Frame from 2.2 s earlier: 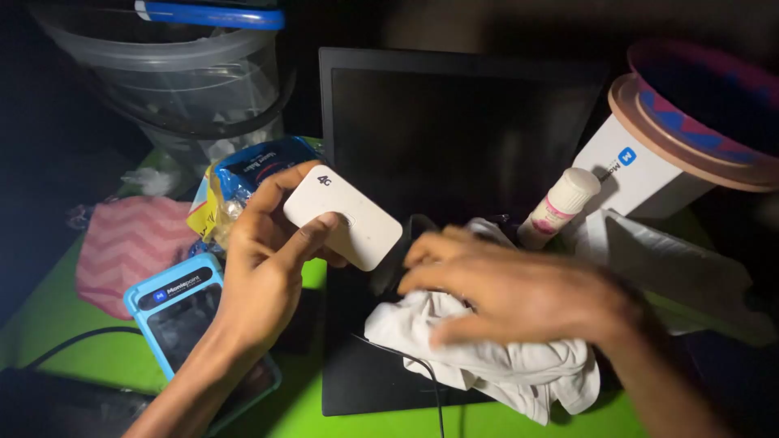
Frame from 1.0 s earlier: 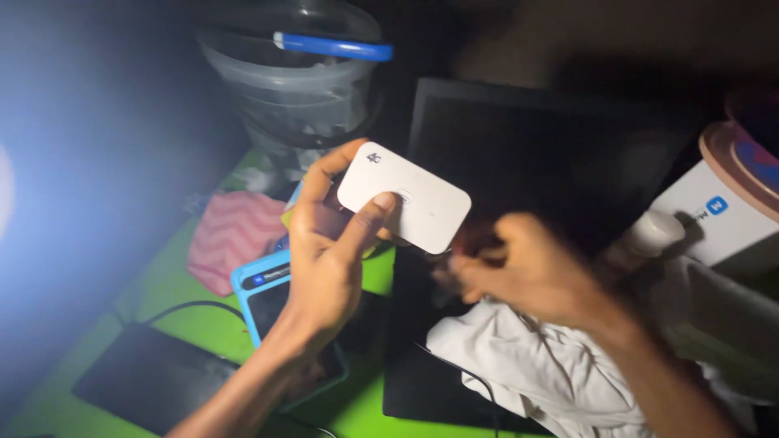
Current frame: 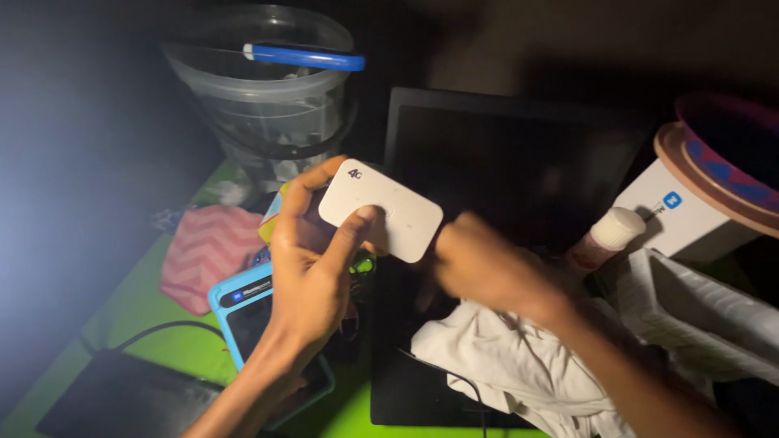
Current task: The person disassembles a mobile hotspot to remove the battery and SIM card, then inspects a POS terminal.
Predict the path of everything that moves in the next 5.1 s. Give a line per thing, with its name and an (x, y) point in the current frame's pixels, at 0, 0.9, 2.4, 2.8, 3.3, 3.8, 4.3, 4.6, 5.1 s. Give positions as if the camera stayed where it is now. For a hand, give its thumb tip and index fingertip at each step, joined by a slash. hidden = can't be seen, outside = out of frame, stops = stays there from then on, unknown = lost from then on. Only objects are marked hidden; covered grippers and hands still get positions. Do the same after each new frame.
white 4G mobile hotspot: (381, 211) (353, 227) (369, 230) (375, 233) (384, 240) (390, 242) (383, 236) (386, 241) (390, 244)
white cloth: (523, 363) (523, 363) (589, 404) (594, 418) (604, 422) outside (629, 437) stops
small white and green flat pack: hidden (435, 255) (369, 320) stops
left hand: (366, 212)/(349, 168) (335, 212)/(329, 174) (356, 217)/(346, 184) (361, 220)/(352, 183) (375, 226)/(365, 195) (380, 230)/(370, 196) (373, 226)/(362, 189) (378, 227)/(368, 197) (383, 230)/(373, 203)
right hand: (431, 261)/(411, 251) (444, 261)/(438, 228) (537, 406)/(541, 390) (531, 357)/(529, 369) (527, 310)/(538, 306) (588, 432)/(585, 396) (512, 259)/(543, 268) (414, 209)/(438, 217) (453, 183)/(431, 193)

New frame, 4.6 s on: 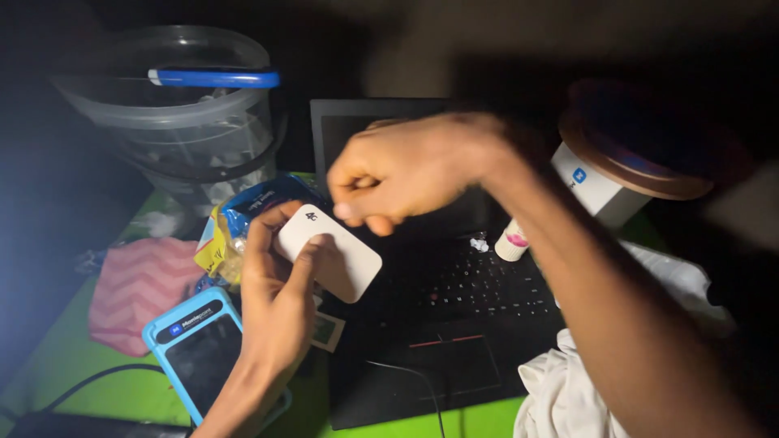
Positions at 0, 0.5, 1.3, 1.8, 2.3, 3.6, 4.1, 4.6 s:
white 4G mobile hotspot: (329, 253) (334, 255) (335, 259) (338, 259) (339, 256) (356, 237) (376, 254) (361, 241)
left hand: (317, 241)/(304, 212) (324, 242)/(311, 217) (328, 245)/(315, 219) (330, 247)/(317, 219) (330, 244)/(316, 217) (347, 253)/(324, 208) (348, 247)/(350, 223) (351, 250)/(333, 217)
right hand: (348, 219)/(374, 222) (380, 188)/(363, 199) (302, 150)/(294, 171) (367, 202)/(350, 216) (377, 184)/(355, 202) (385, 277)/(381, 215) (416, 240)/(403, 220) (398, 252)/(384, 216)

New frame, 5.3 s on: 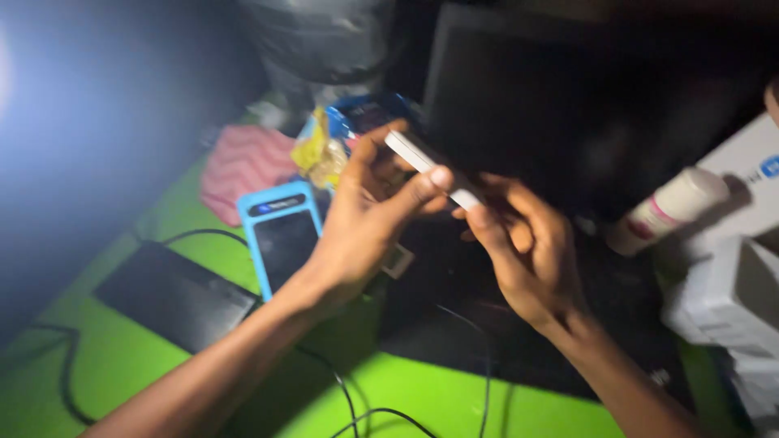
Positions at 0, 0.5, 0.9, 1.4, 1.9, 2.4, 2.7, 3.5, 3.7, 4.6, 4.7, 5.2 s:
white 4G mobile hotspot: (432, 170) (438, 187) (447, 199) (466, 217) (465, 211) (467, 215) (457, 218) (437, 204) (433, 211) (431, 204) (430, 203) (431, 211)
white hotspot back cover: hidden hidden hidden hidden hidden (495, 215) (488, 223) (483, 286) stops
left hand: (434, 176)/(407, 125) (440, 182)/(416, 118) (452, 193)/(431, 129) (479, 243)/(467, 159) (482, 245)/(468, 164) (473, 242)/(465, 164) (462, 230)/(459, 166) (404, 154)/(460, 182) (407, 161)/(457, 186) (399, 153)/(457, 180) (398, 152)/(457, 182) (412, 157)/(457, 187)
right hand: (476, 210)/(470, 182) (464, 233)/(455, 211) (483, 227)/(481, 226) (505, 202)/(485, 183) (508, 204)/(484, 182) (523, 194)/(495, 173) (506, 213)/(495, 159) (527, 205)/(519, 195) (604, 204)/(589, 184) (598, 210)/(587, 194) (590, 209)/(581, 199) (523, 211)/(515, 190)

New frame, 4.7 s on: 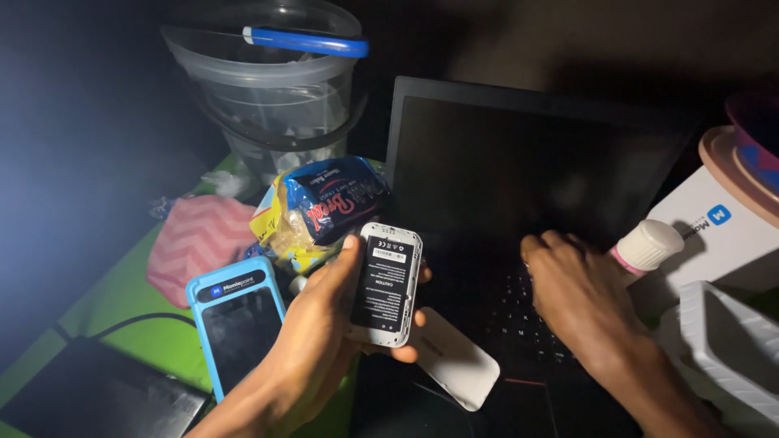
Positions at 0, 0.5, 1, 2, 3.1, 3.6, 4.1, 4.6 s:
white 4G mobile hotspot: (385, 286) (388, 292) (379, 297) (368, 289) (373, 294) (367, 289) (361, 286) (377, 289)
metal nail clipper: hidden (478, 273) (422, 273) (411, 278) (425, 275) (432, 282) (420, 285) (433, 269)
left hand: (347, 237)/(412, 259) (362, 239)/(413, 262) (411, 291)/(419, 293) (412, 289)/(409, 292) (407, 280)/(406, 290) (401, 276)/(401, 283) (396, 270)/(399, 276) (404, 283)/(407, 261)
right hand: (547, 267)/(538, 257) (483, 279)/(473, 257) (446, 275)/(434, 258) (433, 295)/(419, 277) (433, 288)/(428, 261) (435, 294)/(435, 268) (425, 299)/(416, 265) (448, 272)/(444, 263)

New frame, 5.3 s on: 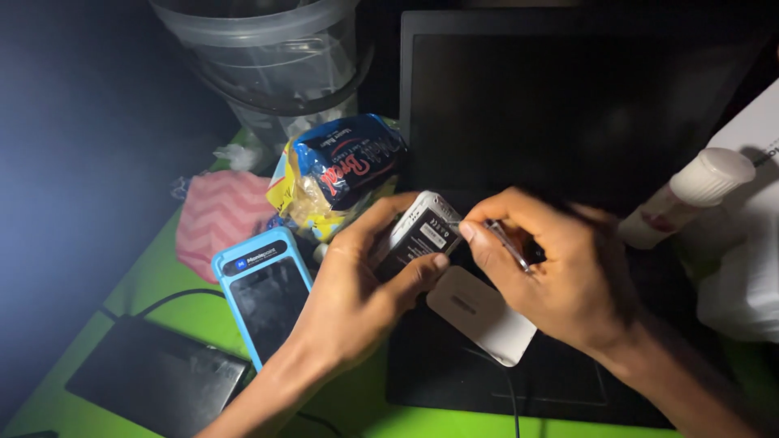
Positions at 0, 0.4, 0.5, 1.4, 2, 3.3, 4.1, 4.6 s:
white 4G mobile hotspot: (416, 242) (433, 251) (429, 248) (424, 245) (427, 243) (422, 252) (425, 251) (435, 258)
metal nail clipper: (505, 243) (536, 221) (528, 229) (517, 242) (525, 224) (523, 231) (520, 244) (539, 224)
left hand: (442, 265)/(437, 212) (452, 277)/(457, 226) (447, 275)/(449, 222) (440, 264)/(438, 207) (451, 272)/(448, 202) (400, 221)/(448, 199) (411, 225)/(452, 200) (423, 234)/(462, 215)
right hand: (469, 231)/(471, 224) (489, 227)/(479, 243) (476, 234)/(476, 243) (476, 231)/(479, 233) (479, 222)/(477, 224) (470, 222)/(470, 226) (471, 224)/(477, 220) (482, 225)/(479, 234)

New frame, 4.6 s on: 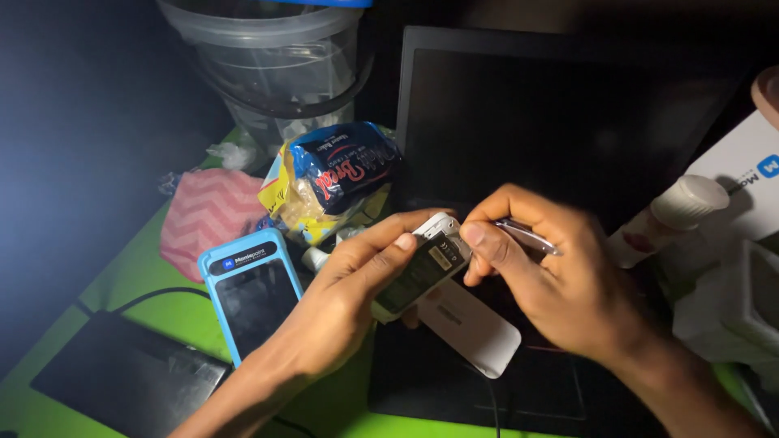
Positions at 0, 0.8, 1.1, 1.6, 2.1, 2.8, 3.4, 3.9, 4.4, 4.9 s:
white 4G mobile hotspot: (422, 265) (402, 242) (396, 238) (391, 225) (394, 224) (401, 212) (392, 204) (421, 225) (419, 225) (419, 244)
metal nail clipper: (523, 236) (464, 212) (459, 206) (464, 227) (481, 188) (535, 170) (496, 175) (534, 215) (480, 206) (540, 223)
left hand: (412, 241)/(450, 224) (374, 222)/(400, 218) (375, 226)/(392, 218) (375, 215)/(394, 196) (388, 226)/(381, 204) (289, 180)/(387, 179) (304, 178)/(392, 158) (378, 211)/(431, 175) (387, 214)/(433, 181) (382, 220)/(438, 204)
right hand: (469, 234)/(466, 244) (480, 209)/(463, 198) (480, 210)/(464, 213) (479, 223)/(459, 216) (513, 193)/(484, 197) (552, 172)/(519, 176) (533, 187)/(502, 183) (502, 210)/(507, 178) (495, 218)/(492, 200) (510, 229)/(501, 206)

